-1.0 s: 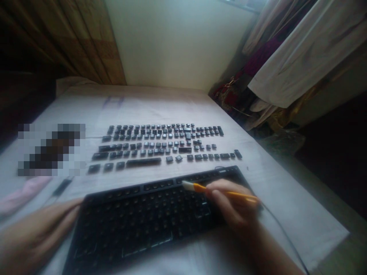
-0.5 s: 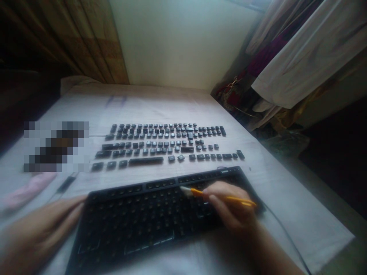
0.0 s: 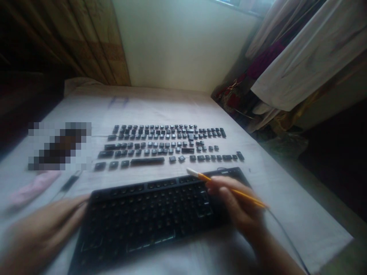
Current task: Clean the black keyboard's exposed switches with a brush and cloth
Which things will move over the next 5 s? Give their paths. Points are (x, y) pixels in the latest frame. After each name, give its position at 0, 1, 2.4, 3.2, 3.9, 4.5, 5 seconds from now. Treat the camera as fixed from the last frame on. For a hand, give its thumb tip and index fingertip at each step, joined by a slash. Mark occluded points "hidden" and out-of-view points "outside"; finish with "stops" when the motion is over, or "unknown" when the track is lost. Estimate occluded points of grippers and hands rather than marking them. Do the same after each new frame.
small brush with yellow handle: (225, 188) (210, 202) (201, 205) (194, 209) (189, 211) (181, 213) (180, 213)
right hand: (218, 189)/(211, 184) (200, 199)/(193, 200) (192, 202)/(183, 204) (182, 205)/(177, 211) (181, 205)/(171, 208) (175, 209)/(163, 212) (175, 209)/(161, 211)

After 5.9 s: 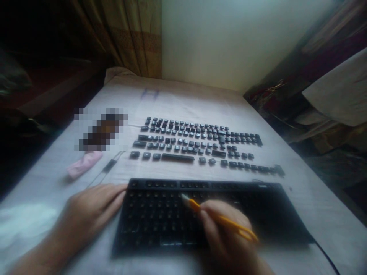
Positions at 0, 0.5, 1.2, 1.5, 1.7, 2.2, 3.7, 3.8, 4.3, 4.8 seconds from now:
small brush with yellow handle: (217, 216) (213, 226) (215, 224) (219, 228) (218, 228) (208, 224) (198, 226) (203, 223) (194, 228) (187, 225)
right hand: (209, 211)/(201, 213) (203, 219)/(201, 223) (205, 216)/(202, 222) (207, 220)/(203, 225) (204, 222)/(202, 223) (196, 221)/(195, 224) (185, 220)/(183, 223) (187, 217)/(184, 220) (178, 224)/(177, 224) (175, 222)/(174, 223)

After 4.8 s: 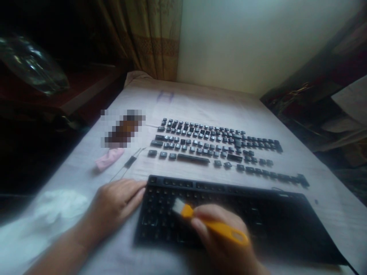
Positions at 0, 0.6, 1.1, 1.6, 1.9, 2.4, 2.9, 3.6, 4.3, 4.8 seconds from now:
small brush with yellow handle: (208, 224) (204, 224) (199, 219) (214, 210) (204, 205) (186, 215) (187, 217) (176, 216) (179, 209) (182, 227)
left hand: (144, 192)/(149, 185) (144, 191)/(151, 185) (144, 192)/(150, 186) (143, 191)/(149, 186) (143, 190)/(149, 186) (142, 191)/(148, 186) (143, 190)/(148, 186) (141, 190)/(147, 185) (132, 181)/(141, 175) (127, 178)/(133, 170)
right hand: (197, 219)/(195, 221) (189, 219)/(189, 221) (186, 217)/(185, 218) (199, 205)/(195, 207) (194, 200)/(185, 198) (179, 208)/(170, 213) (181, 210)/(171, 215) (170, 211)/(160, 216) (170, 207)/(167, 206) (167, 221)/(167, 220)

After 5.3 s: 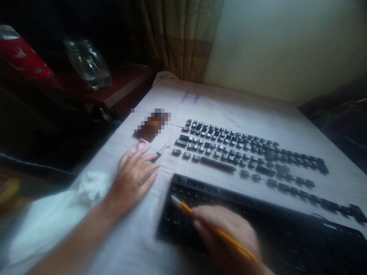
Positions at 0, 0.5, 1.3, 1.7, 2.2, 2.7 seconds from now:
small brush with yellow handle: (211, 227) (208, 225) (223, 225) (222, 231) (221, 228) (237, 217)
right hand: (198, 219)/(190, 219) (202, 215)/(194, 217) (211, 218)/(205, 219) (206, 223)/(205, 231) (205, 221)/(204, 227) (222, 210)/(217, 213)

